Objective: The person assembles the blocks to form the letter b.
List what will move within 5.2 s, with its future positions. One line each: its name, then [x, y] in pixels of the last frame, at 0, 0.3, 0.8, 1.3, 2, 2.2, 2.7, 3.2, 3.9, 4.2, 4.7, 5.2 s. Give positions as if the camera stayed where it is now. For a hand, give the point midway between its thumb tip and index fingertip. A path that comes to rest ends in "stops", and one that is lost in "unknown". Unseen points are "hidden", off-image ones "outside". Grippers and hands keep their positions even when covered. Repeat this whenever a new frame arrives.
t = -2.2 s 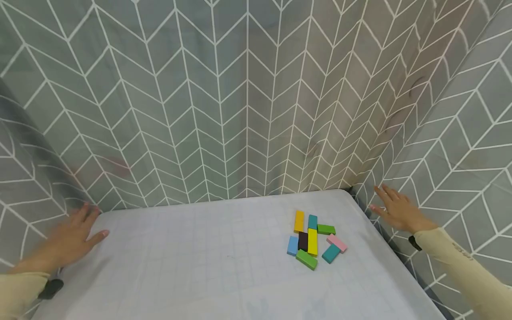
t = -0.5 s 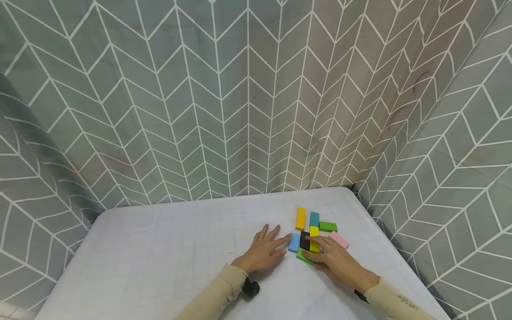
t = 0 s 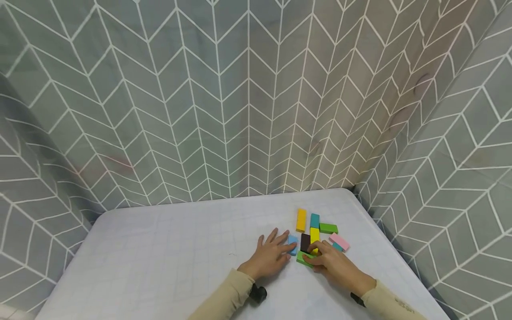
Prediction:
light blue block: [292, 245] [280, 248] [259, 249] [250, 250] stops
green block: [306, 260] [307, 260] [304, 262] [288, 271] [266, 275] [262, 274] [258, 274] stops
left hand: [293, 253] [280, 254] [259, 255] [249, 256] [250, 258] [251, 259] [251, 261] [250, 259] [250, 264] [251, 265] [259, 275] [259, 277]
right hand: [307, 266] [307, 266] [306, 267] [288, 280] [265, 283] [262, 282] [256, 283] [253, 286] [251, 285] [264, 261] [303, 217] [294, 219]

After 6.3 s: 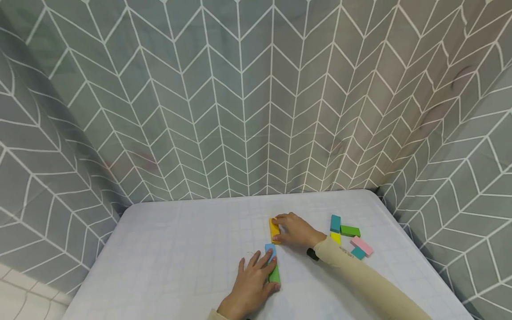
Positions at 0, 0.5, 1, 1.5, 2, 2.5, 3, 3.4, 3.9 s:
yellow block: [336, 240] [336, 240] [336, 240] [336, 240] [334, 248] [335, 259] [325, 275] [306, 274] [287, 233]
right hand: [272, 232] [268, 233] [264, 233] [293, 223] [336, 246] [339, 260] [327, 281] [308, 278] [288, 234]

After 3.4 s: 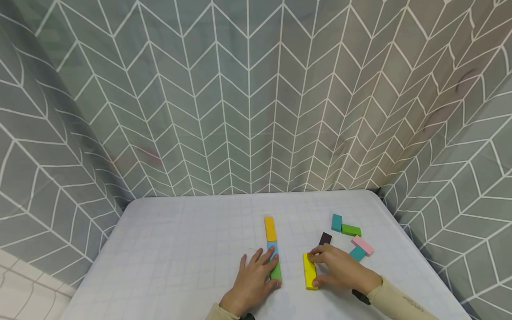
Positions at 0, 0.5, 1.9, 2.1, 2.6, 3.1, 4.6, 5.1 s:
yellow block: [310, 270] [290, 230] [268, 207] stops
teal block: [337, 222] [337, 222] [337, 222] [337, 222] [337, 222] [336, 223] [288, 228] [284, 228]
right hand: [310, 275] [290, 232] [268, 207] [268, 206] [277, 200] [333, 223] [289, 229] [284, 230]

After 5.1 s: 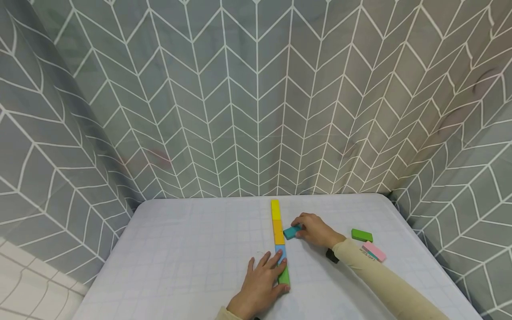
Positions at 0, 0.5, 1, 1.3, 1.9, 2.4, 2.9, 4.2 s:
dark brown block: [330, 252] [330, 252] [330, 252] [335, 247] [325, 240] [318, 237] [313, 233] [311, 231]
right hand: [293, 233] [297, 229] [335, 244] [336, 245] [330, 242] [324, 238] [318, 236] [318, 233]

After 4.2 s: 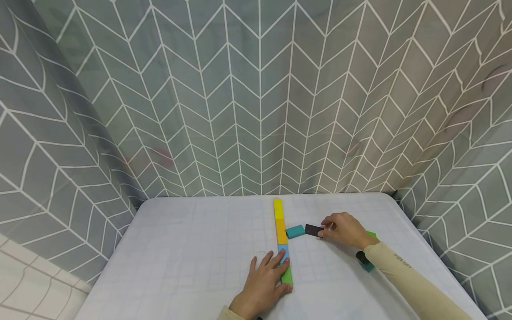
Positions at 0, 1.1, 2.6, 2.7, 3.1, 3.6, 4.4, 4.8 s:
green block: [371, 235] [357, 235] [339, 247] [337, 247] [332, 245] stops
right hand: [321, 232] [356, 235] [336, 249] [334, 250] [330, 249] [329, 249] [366, 254] [366, 262]

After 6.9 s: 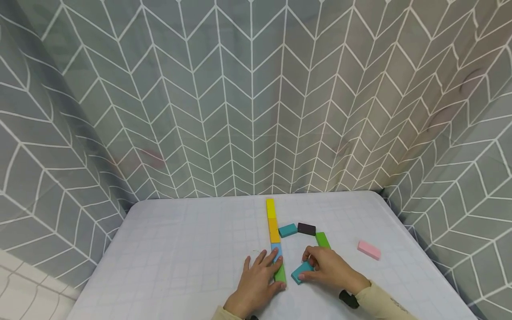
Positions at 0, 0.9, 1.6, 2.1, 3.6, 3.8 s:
pink block: [369, 250] [369, 250] [369, 249] [355, 256] [327, 263] [322, 262]
right hand: [300, 273] [298, 268] [369, 251] [357, 258] [326, 263] [323, 263]

